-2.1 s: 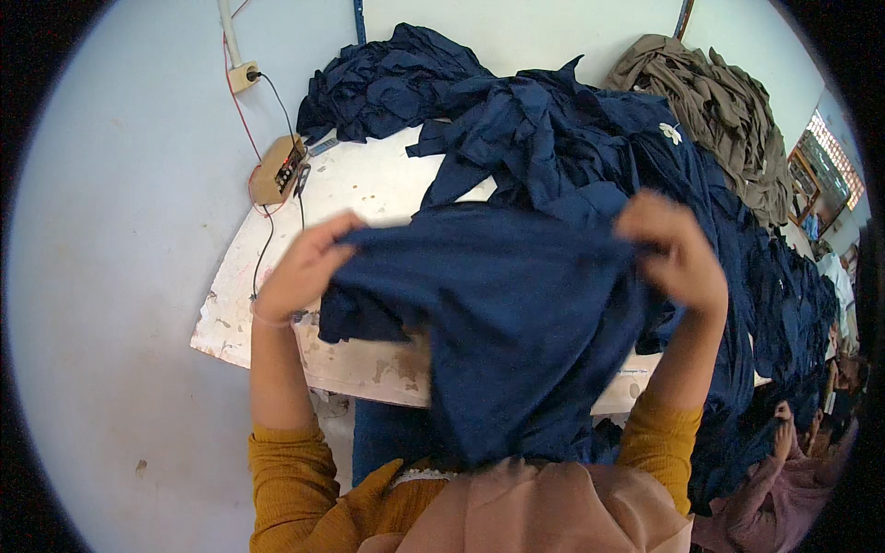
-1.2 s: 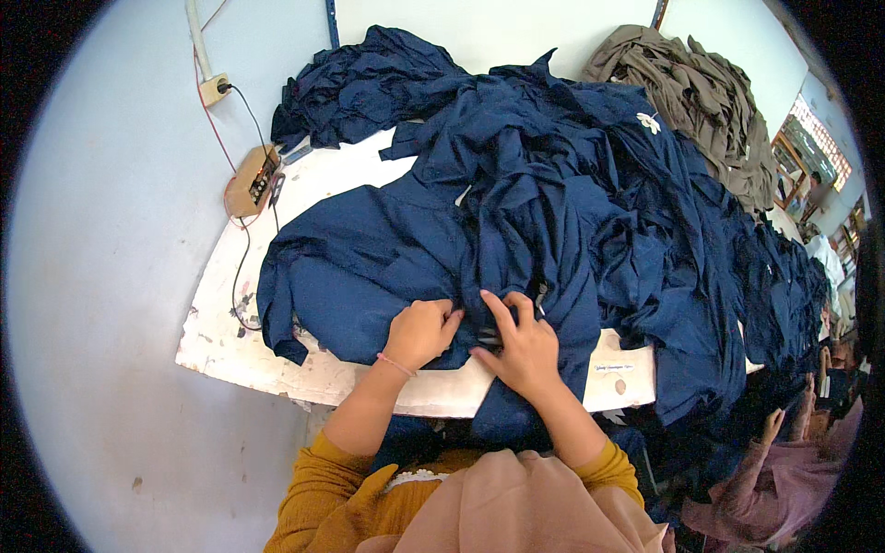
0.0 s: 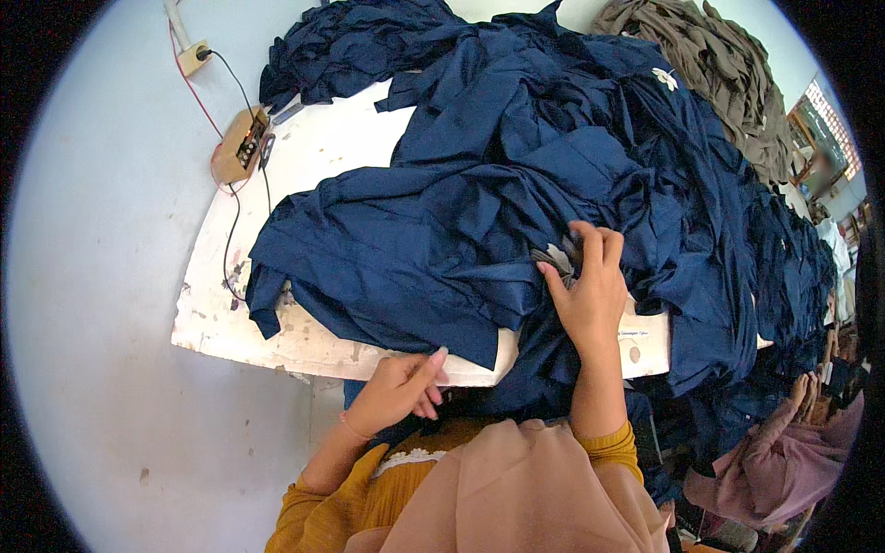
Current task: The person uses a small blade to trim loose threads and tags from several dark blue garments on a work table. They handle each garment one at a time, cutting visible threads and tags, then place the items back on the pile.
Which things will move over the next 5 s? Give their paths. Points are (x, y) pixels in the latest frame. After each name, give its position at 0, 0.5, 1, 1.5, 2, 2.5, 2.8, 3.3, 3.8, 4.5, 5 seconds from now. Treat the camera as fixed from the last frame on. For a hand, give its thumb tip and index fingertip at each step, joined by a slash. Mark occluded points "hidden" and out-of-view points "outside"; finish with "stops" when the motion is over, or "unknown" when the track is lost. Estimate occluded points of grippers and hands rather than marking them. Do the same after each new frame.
small thread snips: hidden (485, 404) (541, 365) (523, 349) (522, 351) (514, 351) (511, 350) (507, 388) (592, 346) (509, 344) (535, 352)
left hand: (439, 353)/(440, 375) (434, 349)/(459, 340) (451, 371)/(453, 327) (452, 372)/(455, 328) (449, 378)/(453, 325) (450, 379)/(454, 326) (452, 380)/(459, 325) (447, 363)/(460, 332) (413, 329)/(408, 299) (439, 359)/(435, 334) (428, 354)/(423, 330)
right hand: (547, 263)/(567, 242) (478, 394)/(467, 362) (534, 361)/(524, 316) (512, 358)/(513, 327) (512, 362)/(507, 338) (507, 359)/(506, 336) (506, 356)/(506, 335) (498, 381)/(495, 362) (588, 345)/(581, 332) (467, 335)/(476, 310) (495, 372)/(497, 351)

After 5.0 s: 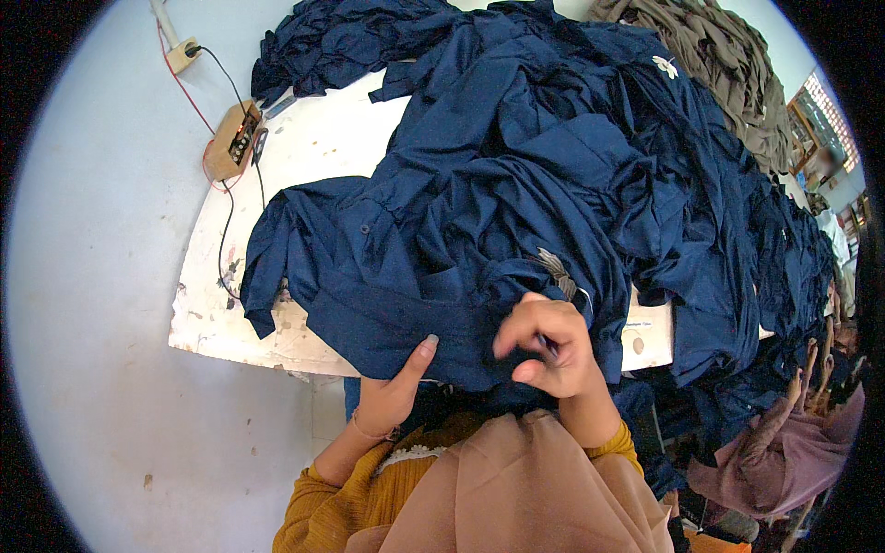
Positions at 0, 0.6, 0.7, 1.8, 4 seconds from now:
small thread snips: (543, 348) (484, 348) (484, 346) (482, 329) (489, 354)
left hand: (431, 349)/(426, 325) (439, 355)/(430, 333) (440, 353)/(430, 331) (437, 349)/(419, 319) (449, 353)/(449, 338)
right hand: (502, 369)/(504, 347) (465, 359)/(464, 338) (465, 360)/(466, 337) (477, 345)/(480, 318) (454, 334)/(453, 326)

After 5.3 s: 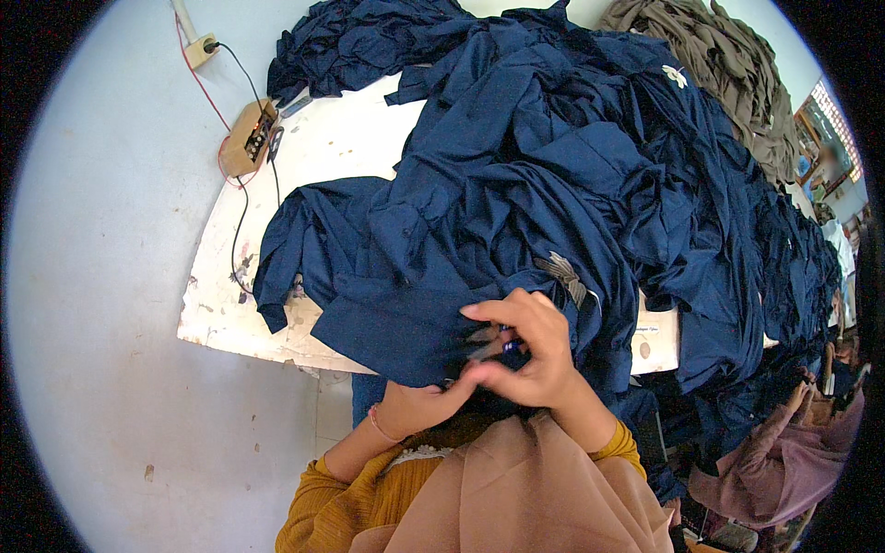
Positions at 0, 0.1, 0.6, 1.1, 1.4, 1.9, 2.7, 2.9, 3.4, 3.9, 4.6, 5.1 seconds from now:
dark blue shirt with white embroidery: (445, 274) (448, 273) (446, 275) (451, 278) (451, 278) (448, 277) (448, 277) (448, 276) (447, 276) (447, 274) (466, 274) (469, 276)
small thread snips: (496, 343) (470, 365) (512, 389) (498, 342) (501, 339) (498, 341) (489, 337) (485, 338) (486, 351) (521, 366) (654, 284) (534, 331)
left hand: (477, 374)/(476, 345) (474, 397)/(481, 354) (449, 360)/(441, 329) (460, 362)/(451, 330) (463, 364)/(456, 333) (465, 363)/(458, 336) (466, 365)/(459, 336) (466, 365)/(461, 337) (460, 362)/(455, 336) (369, 308)/(351, 267) (467, 336)/(456, 300) (473, 358)/(450, 294)
right hand: (467, 354)/(464, 321) (468, 358)/(448, 331) (478, 395)/(472, 386) (496, 356)/(495, 328) (491, 354)/(489, 333) (493, 355)/(490, 337) (485, 348)/(482, 333) (484, 348)/(477, 333) (475, 356)/(470, 331) (474, 416)/(481, 344) (643, 286)/(647, 254) (508, 331)/(504, 317)

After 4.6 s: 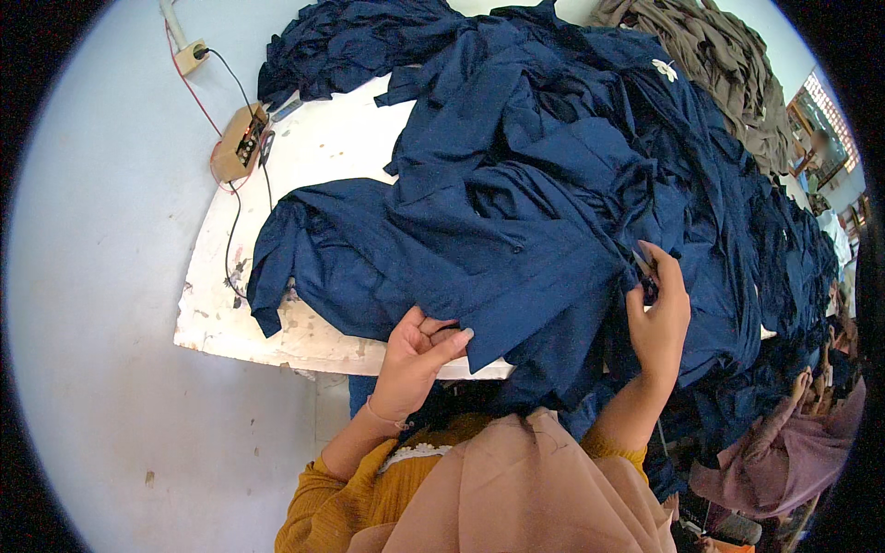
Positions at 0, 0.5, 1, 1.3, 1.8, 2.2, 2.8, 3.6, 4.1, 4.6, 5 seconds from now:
small thread snips: (646, 278) (525, 328) (561, 313) (530, 312) (522, 318) (522, 318) (518, 321) (530, 341) (506, 357) (486, 363) (469, 363)
left hand: (458, 335)/(447, 300) (465, 357)/(441, 293) (449, 372)/(440, 312) (447, 380)/(440, 312) (440, 393)/(438, 313) (438, 392)/(439, 314) (437, 394)/(437, 316) (439, 391)/(442, 317) (461, 366)/(456, 313) (454, 368)/(449, 352) (458, 366)/(451, 356)
right hand: (635, 280)/(638, 247) (500, 329)/(495, 315) (540, 333)/(559, 295) (529, 328)/(532, 302) (517, 333)/(519, 307) (519, 330)/(521, 310) (516, 332)/(517, 310) (506, 335)/(512, 310) (482, 341)/(482, 328) (452, 346)/(453, 331) (432, 351)/(433, 342)

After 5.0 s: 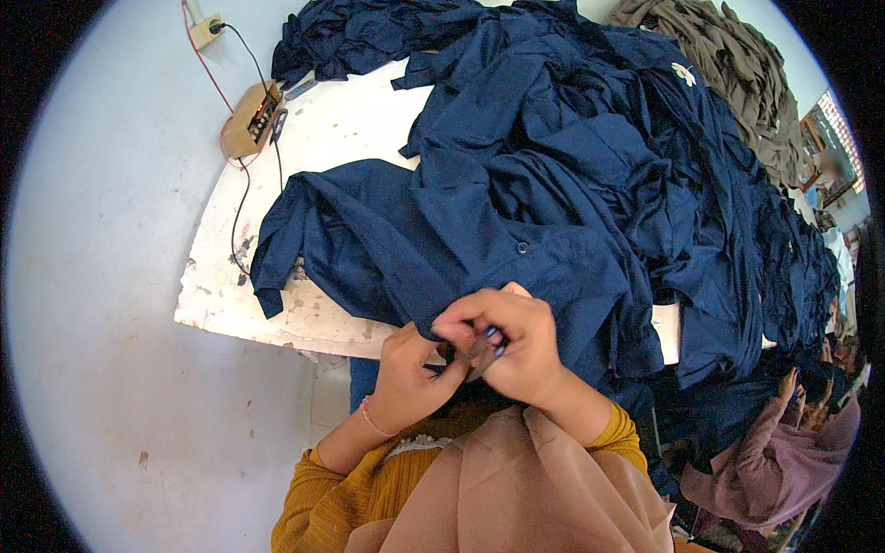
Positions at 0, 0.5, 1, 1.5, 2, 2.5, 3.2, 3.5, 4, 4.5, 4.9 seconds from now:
small thread snips: (483, 350) (516, 384) (510, 321) (504, 324) (505, 383) (491, 296) (533, 294) (546, 310) (473, 376) (556, 283) (527, 271)
left hand: (469, 354)/(463, 343) (453, 344)/(466, 299) (466, 337)/(452, 298) (465, 338)/(453, 300) (452, 303)/(451, 282) (462, 312)/(450, 282) (465, 317)/(451, 283) (400, 306)/(414, 281) (371, 265)/(429, 274) (457, 328)/(446, 295) (472, 318)/(460, 311)
right hand: (445, 336)/(448, 327) (507, 361)/(487, 329) (513, 342)/(522, 309) (505, 337)/(508, 316) (487, 369)/(485, 333) (494, 309)/(496, 280) (512, 295)/(514, 286) (541, 303)/(551, 287) (476, 376)/(451, 341) (508, 280)/(508, 274) (489, 275)/(504, 242)

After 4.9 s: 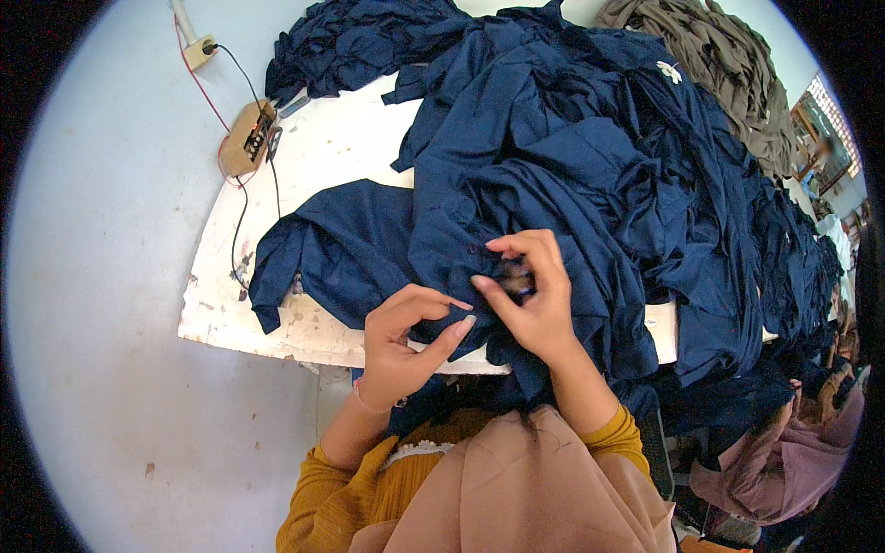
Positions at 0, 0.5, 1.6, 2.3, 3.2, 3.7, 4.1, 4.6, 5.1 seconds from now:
small thread snips: (516, 278) (542, 299) (540, 290) (606, 215) (519, 374) (548, 309) (513, 302) (506, 324) (505, 333)
left hand: (463, 326)/(452, 319) (460, 330)/(456, 320) (341, 290)/(337, 276) (305, 283)/(308, 280) (458, 318)/(462, 318) (455, 335)/(452, 324) (445, 340)/(444, 329) (450, 332)/(447, 313) (457, 331)/(454, 317)
right hand: (479, 283)/(492, 250) (503, 294)/(515, 278) (532, 315)/(542, 268) (594, 224)/(603, 208) (513, 366)/(500, 345) (497, 313)/(504, 301) (481, 317)/(486, 312) (474, 344)/(486, 330) (479, 348)/(479, 313)

